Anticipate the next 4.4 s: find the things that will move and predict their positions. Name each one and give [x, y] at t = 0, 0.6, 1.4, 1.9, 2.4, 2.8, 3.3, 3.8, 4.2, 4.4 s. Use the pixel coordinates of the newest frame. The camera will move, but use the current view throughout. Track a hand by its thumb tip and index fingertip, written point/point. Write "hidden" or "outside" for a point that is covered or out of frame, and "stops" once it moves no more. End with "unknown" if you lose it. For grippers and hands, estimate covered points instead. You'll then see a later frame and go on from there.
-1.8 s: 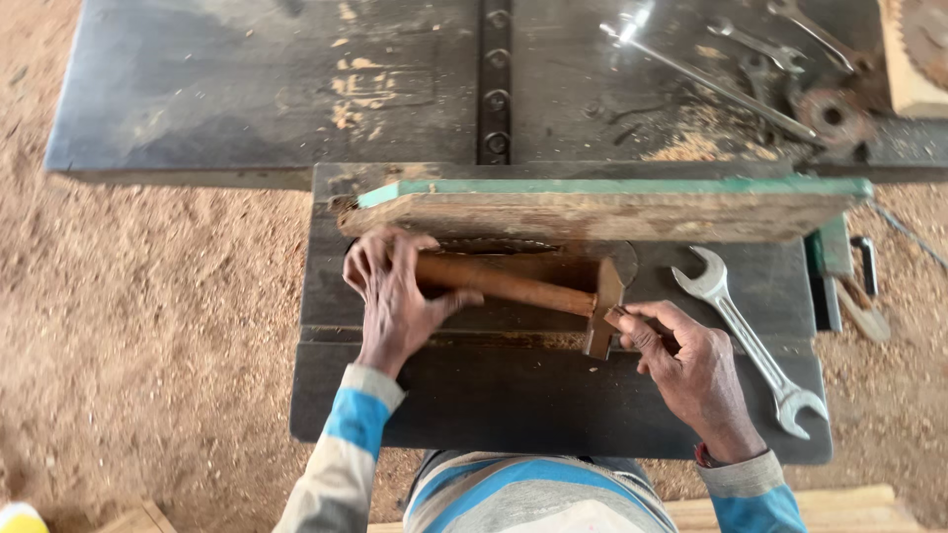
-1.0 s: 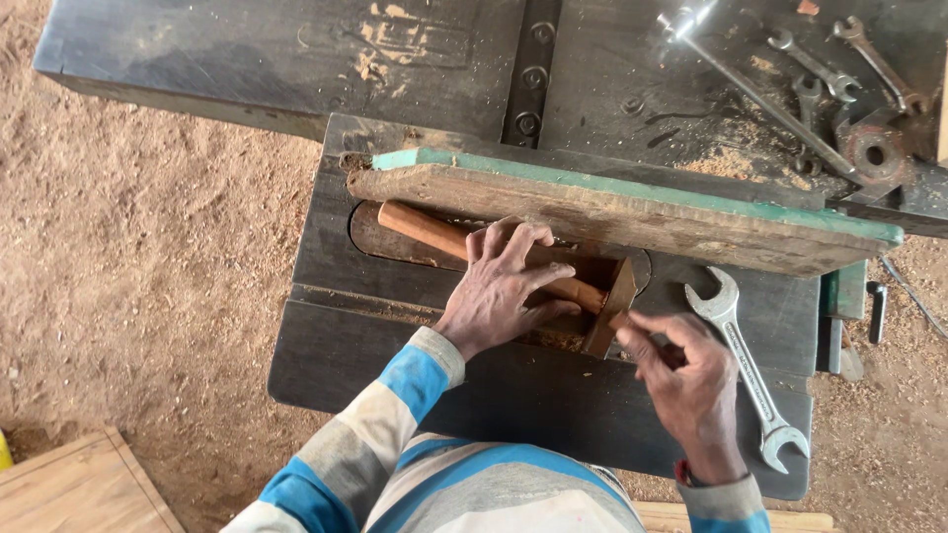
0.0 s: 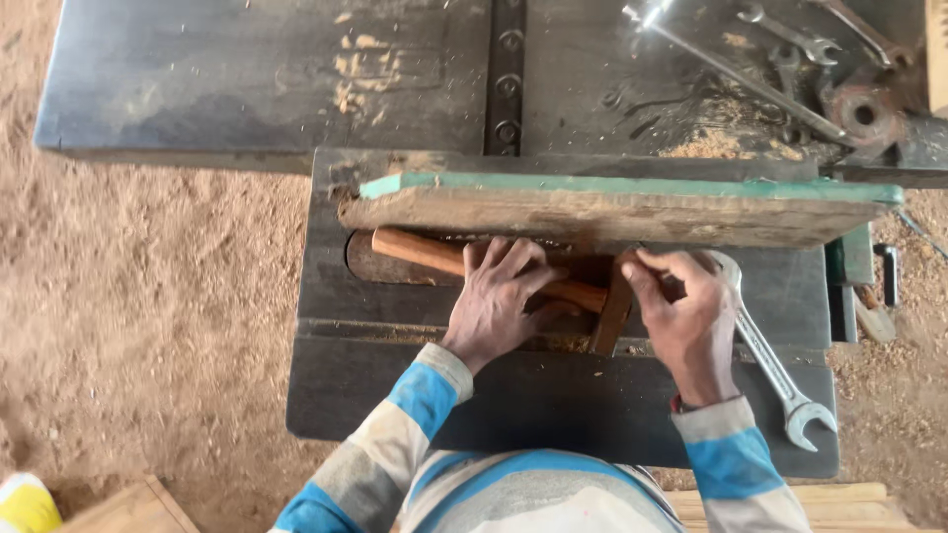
small dark metal file: [665, 281] [650, 344] [649, 339] [649, 323] [645, 314] [651, 327] [662, 305] [654, 320] [647, 314] [647, 312]
right hand: [628, 273]/[644, 262] [616, 337]/[630, 322] [616, 331]/[630, 316] [617, 309]/[633, 299] [616, 309]/[631, 296] [618, 320]/[633, 306] [626, 295]/[641, 284] [620, 305]/[636, 295] [615, 303]/[634, 290] [617, 301]/[632, 289]

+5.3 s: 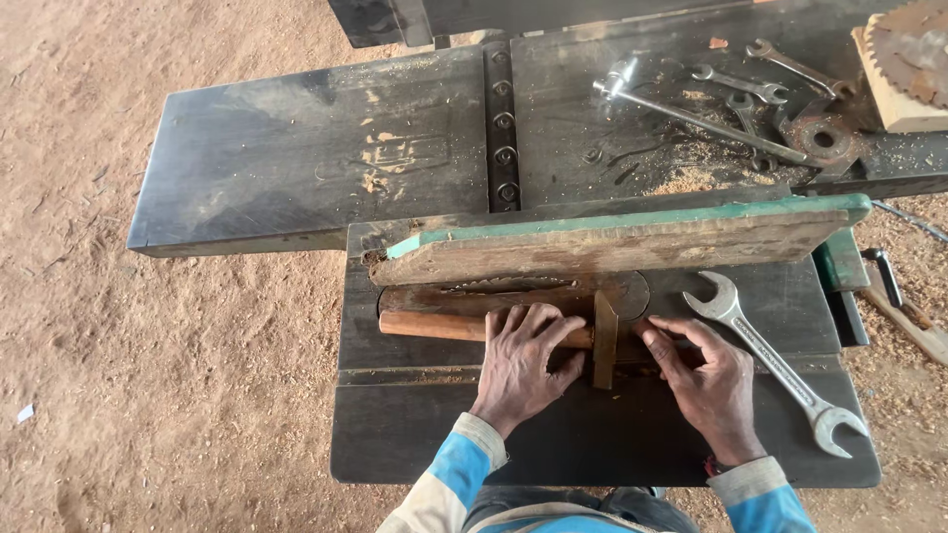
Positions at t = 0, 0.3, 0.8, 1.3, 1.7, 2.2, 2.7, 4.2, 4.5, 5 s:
small dark metal file: [674, 341] [675, 340] [673, 337] [645, 319] [650, 328] [652, 340] [655, 343] [639, 319] [634, 342] [636, 317]
right hand: [646, 339]/[652, 321] [647, 338]/[652, 321] [642, 338]/[645, 322] [612, 316]/[618, 301] [617, 321]/[628, 310] [621, 336]/[629, 324] [619, 330]/[628, 318] [609, 314]/[622, 304] [602, 330]/[614, 323] [609, 314]/[621, 306]

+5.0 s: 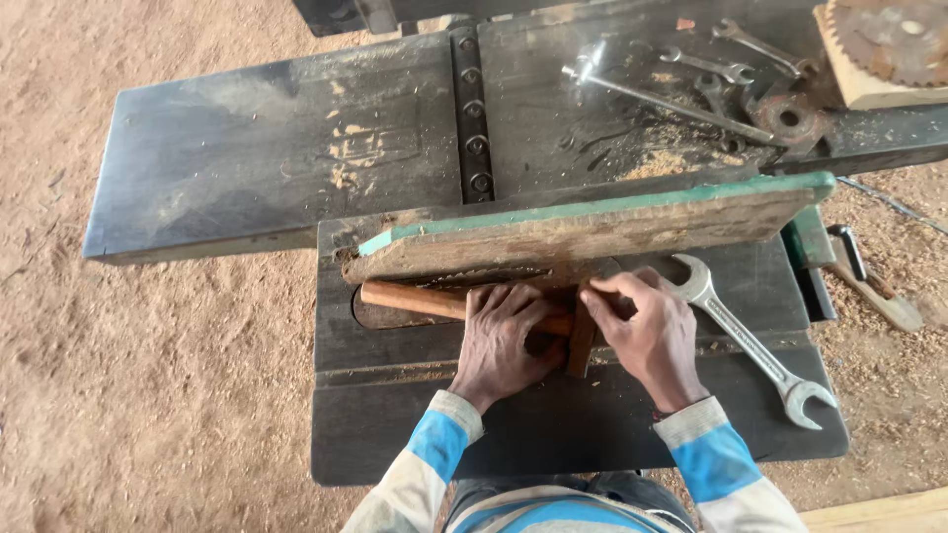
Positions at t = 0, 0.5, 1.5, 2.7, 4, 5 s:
small dark metal file: [615, 302] [615, 312] [616, 356] [611, 350] [621, 347] [611, 290]
right hand: [588, 301]/[600, 292] [588, 306]/[601, 298] [586, 351]/[599, 344] [586, 348]/[598, 338] [595, 344]/[609, 332] [583, 288]/[600, 281]

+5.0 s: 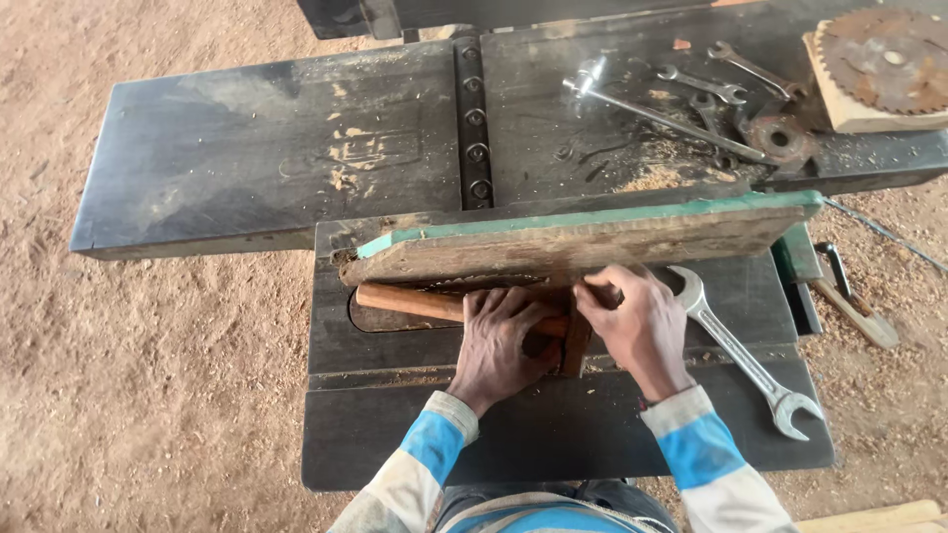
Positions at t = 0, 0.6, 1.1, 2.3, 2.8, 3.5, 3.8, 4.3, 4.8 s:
small dark metal file: [604, 295] [618, 321] [618, 313] [622, 322] [617, 312] [627, 327] [619, 306] [621, 326] [625, 345]
right hand: [577, 293]/[593, 286] [587, 320]/[602, 310] [589, 311]/[603, 302] [593, 320]/[608, 315] [589, 311]/[604, 303] [599, 324]/[613, 318] [589, 304]/[605, 299] [592, 324]/[608, 314] [597, 341]/[609, 333]

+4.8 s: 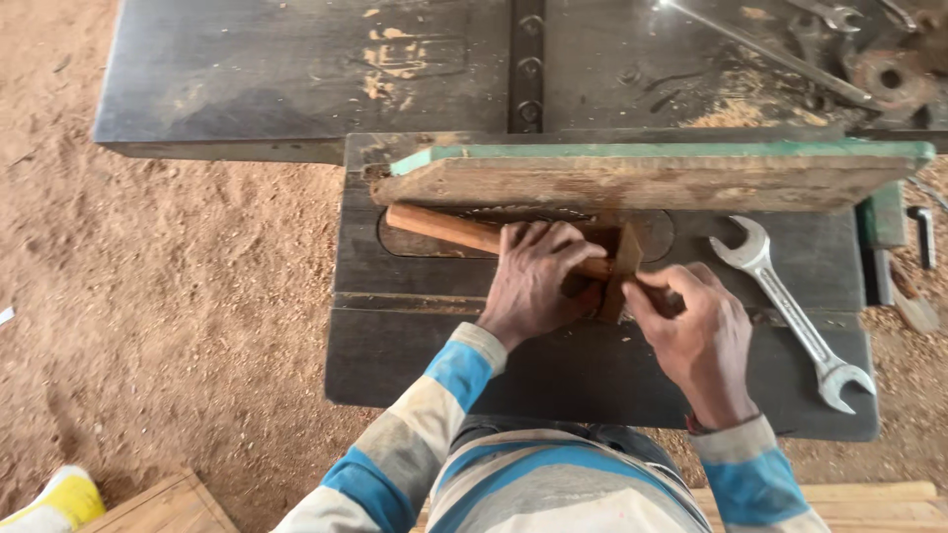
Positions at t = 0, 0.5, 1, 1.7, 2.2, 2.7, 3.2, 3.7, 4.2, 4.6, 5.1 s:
small dark metal file: [659, 296] [655, 294] [661, 259] [665, 274] [655, 289] [657, 265] [662, 264] [650, 274] [641, 291] [655, 251] [646, 282]
left hand: [590, 299]/[599, 253] [591, 296]/[598, 253] [588, 301]/[592, 252] [465, 229]/[388, 179] [456, 223]/[376, 182] [454, 233]/[371, 192] [455, 226]/[376, 184] [463, 231]/[401, 196] [486, 261]/[446, 224] [486, 259]/[444, 220] [483, 248]/[440, 213]
right hand: [629, 289]/[644, 283] [624, 287]/[637, 275] [630, 257]/[645, 244] [631, 264]/[645, 255] [620, 282]/[633, 270] [624, 266]/[634, 253] [626, 261]/[640, 250] [622, 273]/[630, 264] [613, 295]/[622, 280] [612, 245]/[633, 242] [613, 283]/[620, 271]

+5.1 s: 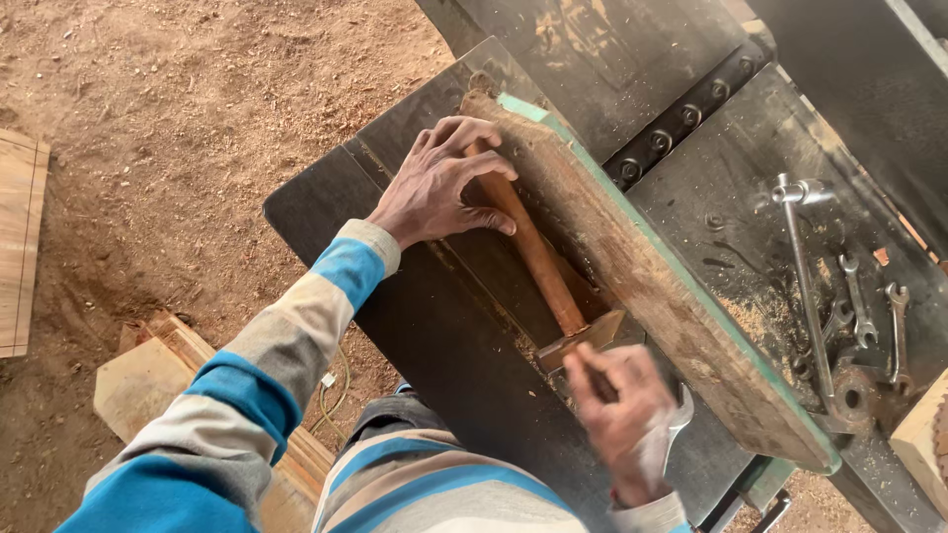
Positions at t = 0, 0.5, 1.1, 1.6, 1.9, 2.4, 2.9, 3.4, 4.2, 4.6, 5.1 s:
small dark metal file: [598, 381] [606, 386] [617, 381] [613, 389] [612, 393] [632, 383] [633, 386] [608, 399] [619, 392] [617, 395] [609, 398]
left hand: [512, 239]/[507, 180] [512, 238]/[506, 179] [513, 240]/[512, 182] [590, 290]/[533, 189] stops
right hand: [575, 359]/[587, 355] [585, 369]/[597, 361] [593, 361]/[605, 360] [588, 373]/[601, 364] [587, 375]/[601, 367] [609, 354]/[623, 363] [607, 359]/[623, 361] [586, 386]/[600, 379] [598, 365]/[612, 366] [594, 372]/[609, 363] [594, 382]/[603, 373]

